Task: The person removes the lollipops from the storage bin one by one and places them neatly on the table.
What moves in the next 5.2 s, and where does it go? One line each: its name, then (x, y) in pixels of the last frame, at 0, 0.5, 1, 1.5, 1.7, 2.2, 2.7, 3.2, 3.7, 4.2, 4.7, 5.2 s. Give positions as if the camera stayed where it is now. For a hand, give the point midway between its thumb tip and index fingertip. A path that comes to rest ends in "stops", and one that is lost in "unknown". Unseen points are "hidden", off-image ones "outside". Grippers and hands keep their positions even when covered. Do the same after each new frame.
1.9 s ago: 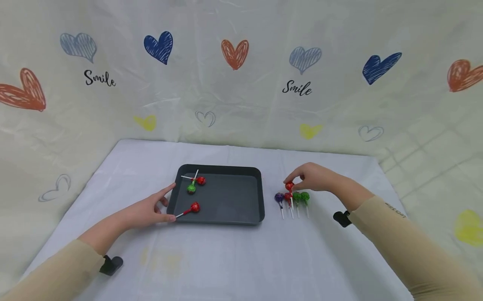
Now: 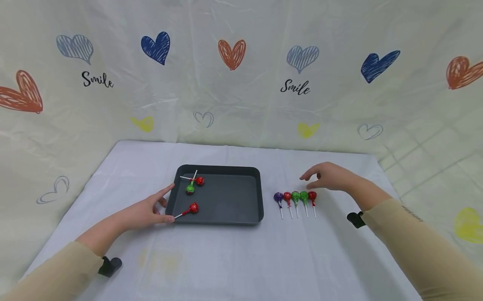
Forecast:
red lollipop: (190, 209) (190, 209) (190, 209) (190, 209) (190, 209) (190, 209) (202, 205) (224, 199) (225, 199) (225, 200) (226, 196) (231, 189)
right hand: (311, 185) (278, 181) (233, 188) (213, 200) (206, 205) (197, 211) (210, 203) (228, 199) (230, 196) (229, 198) (229, 195) (235, 187)

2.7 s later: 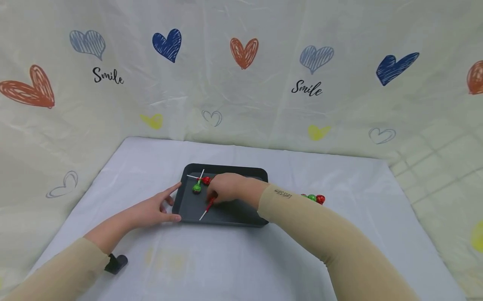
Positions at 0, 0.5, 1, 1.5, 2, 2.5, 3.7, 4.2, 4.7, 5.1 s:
red lollipop: (209, 205) (231, 199) (233, 200) (233, 201) (233, 197) (239, 190) (327, 195) (335, 201) (331, 204) (330, 204)
right hand: (217, 203) (235, 199) (238, 197) (236, 199) (237, 196) (243, 188) (332, 193) (338, 198) (335, 202) (336, 196)

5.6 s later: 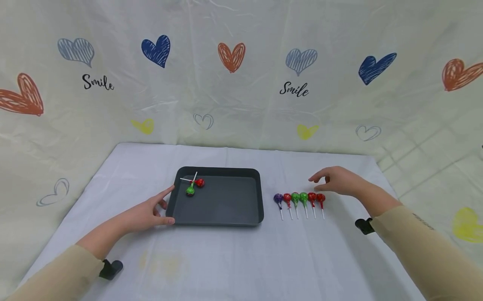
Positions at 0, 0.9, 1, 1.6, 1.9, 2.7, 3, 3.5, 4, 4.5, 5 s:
green lollipop: (191, 188) (191, 188) (191, 188) (191, 188) (191, 189) (194, 190) (194, 191) (196, 186) (217, 194) (230, 200) (228, 200)
right hand: (318, 187) (245, 180) (236, 181) (203, 190) (196, 191) (198, 195) (198, 194) (199, 193) (220, 202) (229, 195) (232, 200)

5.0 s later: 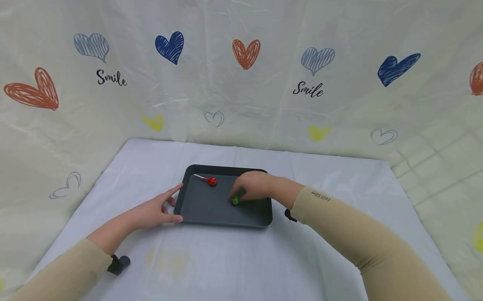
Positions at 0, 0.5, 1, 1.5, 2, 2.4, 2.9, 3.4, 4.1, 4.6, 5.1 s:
green lollipop: (237, 201) (238, 200) (241, 202) (248, 193) (282, 189) (321, 196) (346, 204) (342, 206) stops
right hand: (242, 201) (241, 203) (243, 203) (251, 193) (286, 188) (325, 194) (349, 202) (345, 204) (344, 193) (320, 185) (285, 180)

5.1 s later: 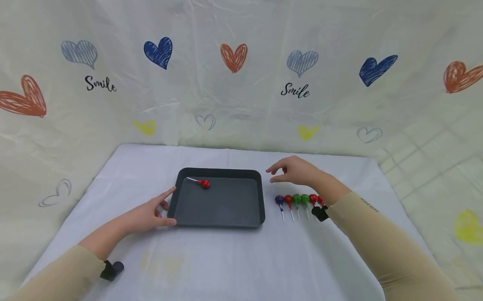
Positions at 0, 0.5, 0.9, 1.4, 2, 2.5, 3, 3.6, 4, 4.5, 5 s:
red lollipop: (202, 183) (202, 183) (202, 183) (200, 183) (202, 183) (215, 189) (224, 197) (225, 196) (223, 196) (227, 197) (233, 188)
right hand: (275, 179) (241, 177) (219, 182) (209, 185) (211, 186) (222, 190) (231, 195) (231, 189) (230, 192) (231, 194) (237, 185)

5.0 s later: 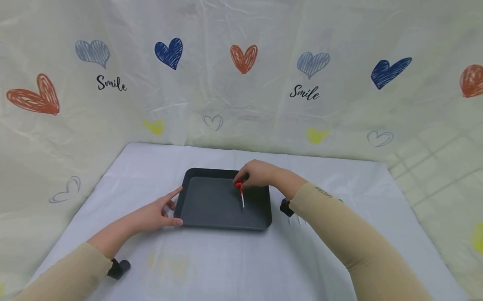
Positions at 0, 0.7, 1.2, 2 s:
red lollipop: (240, 189) (283, 185) (334, 197) (351, 206)
right hand: (244, 187) (288, 183) (337, 194) (354, 203)

